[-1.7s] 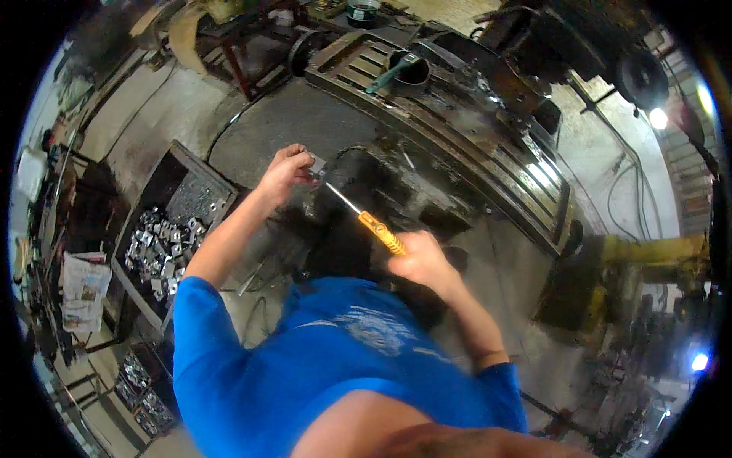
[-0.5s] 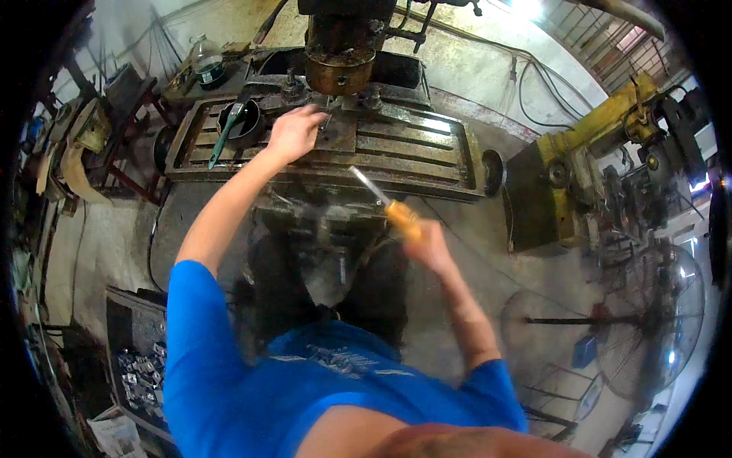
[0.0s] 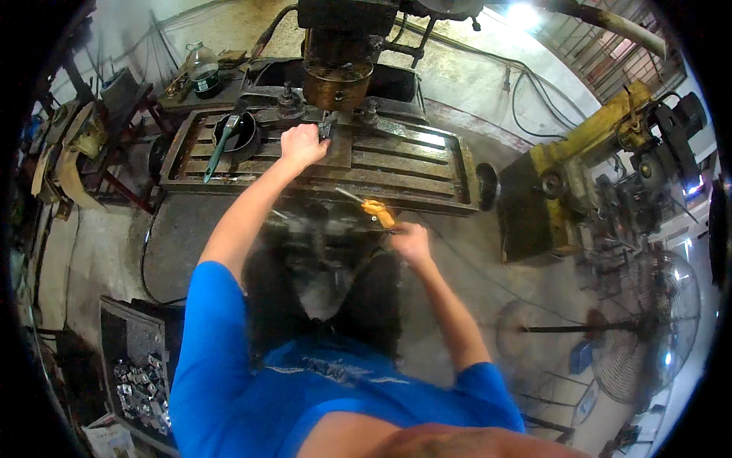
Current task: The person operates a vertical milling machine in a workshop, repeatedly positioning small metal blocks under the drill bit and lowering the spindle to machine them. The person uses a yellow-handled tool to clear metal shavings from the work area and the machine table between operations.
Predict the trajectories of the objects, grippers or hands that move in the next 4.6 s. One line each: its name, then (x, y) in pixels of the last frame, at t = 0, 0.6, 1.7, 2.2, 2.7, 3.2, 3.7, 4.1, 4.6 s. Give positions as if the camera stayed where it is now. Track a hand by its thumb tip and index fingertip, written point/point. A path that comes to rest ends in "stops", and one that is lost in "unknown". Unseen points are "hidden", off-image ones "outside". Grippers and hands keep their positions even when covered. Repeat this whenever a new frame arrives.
machine feed lever with pale grip: (589, 16) (589, 16) (553, 84) (562, 84) (548, 98) (537, 92) (541, 109) (531, 111) (524, 113)
left hand: (330, 143)/(312, 139) (327, 132)/(316, 119) (328, 132)/(321, 119) (328, 131)/(322, 115) (328, 131)/(322, 115) (295, 152)/(295, 135) (134, 321)/(125, 307) (160, 334)/(154, 332) (155, 327)/(145, 326)
right hand: (395, 238)/(395, 226) (558, 128)/(562, 94) (596, 153)/(592, 135) (598, 139)/(596, 129) (580, 161)/(579, 149) (567, 169)/(571, 149) (571, 163)/(570, 144) (554, 166)/(555, 153) (544, 173)/(545, 171)

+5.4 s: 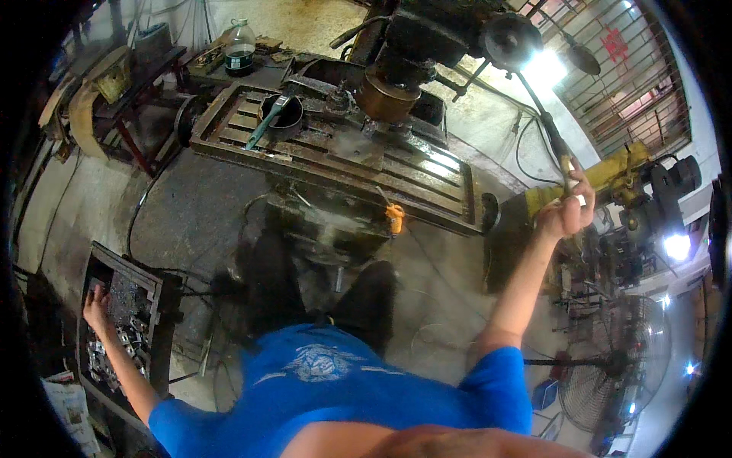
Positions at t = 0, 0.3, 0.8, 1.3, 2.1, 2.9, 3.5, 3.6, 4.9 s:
yellow-handled tool: (392, 213) (392, 213) (392, 213) (392, 213) (339, 253) (385, 171) (388, 161) (383, 178) (393, 212)
small metal block: hidden (119, 223) (218, 196) (213, 192) (243, 205) (235, 205) (284, 190) (307, 179) (368, 127)
machine feed lever with pale grip: (556, 140) (561, 135) (589, 123) (606, 98) stops
left hand: (98, 288)/(93, 285) (115, 226)/(116, 221) (213, 208)/(212, 190) (216, 202)/(212, 193) (249, 210)/(237, 203) (241, 213)/(230, 201) (284, 197)/(275, 185) (305, 187)/(295, 176) (365, 138)/(352, 126)
right hand: (569, 197)/(572, 188) (582, 187)/(582, 182) (633, 160)/(622, 149) (532, 191)/(528, 186) (365, 279)/(337, 261) (394, 200)/(401, 198) (398, 191)/(402, 189) (400, 209)/(404, 209) (471, 229)/(463, 213)

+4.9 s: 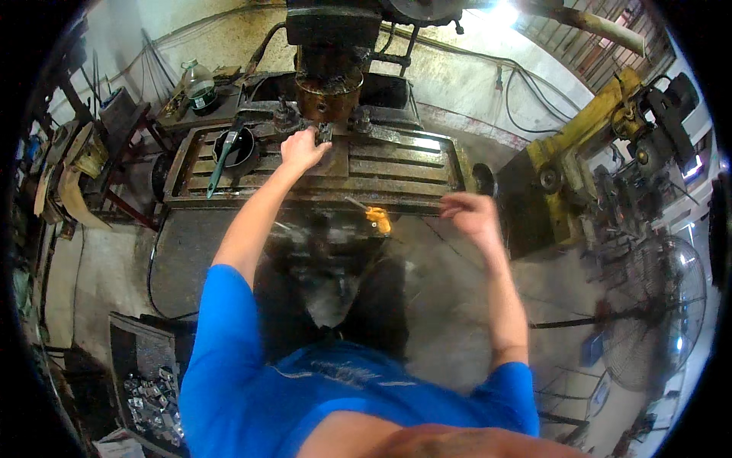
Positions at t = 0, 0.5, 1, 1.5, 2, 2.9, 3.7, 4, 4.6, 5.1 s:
machine feed lever with pale grip: (574, 18) (572, 32) (544, 74) (555, 74) (533, 86) (525, 86) (529, 91) (528, 90) (519, 93) (516, 95)
green-handled brush: (222, 161) (222, 161) (222, 161) (222, 161) (222, 161) (222, 161) (281, 148) (297, 135) (307, 149) (301, 165)
left hand: (327, 145)/(310, 137) (324, 144)/(312, 130) (326, 144)/(307, 134) (327, 143)/(308, 135) (323, 144)/(312, 132) (297, 150)/(300, 130) (262, 161)/(265, 161) (291, 144)/(289, 142) (290, 158)/(292, 159) (285, 179)/(285, 176)
right hand: (457, 213)/(445, 197) (642, 69)/(624, 31) (592, 137)/(589, 120) (595, 131)/(593, 120) (569, 148)/(573, 142) (556, 156)/(563, 147) (561, 154)/(565, 147) (558, 154)/(561, 150) (545, 160)/(546, 149) (545, 159)/(544, 153)

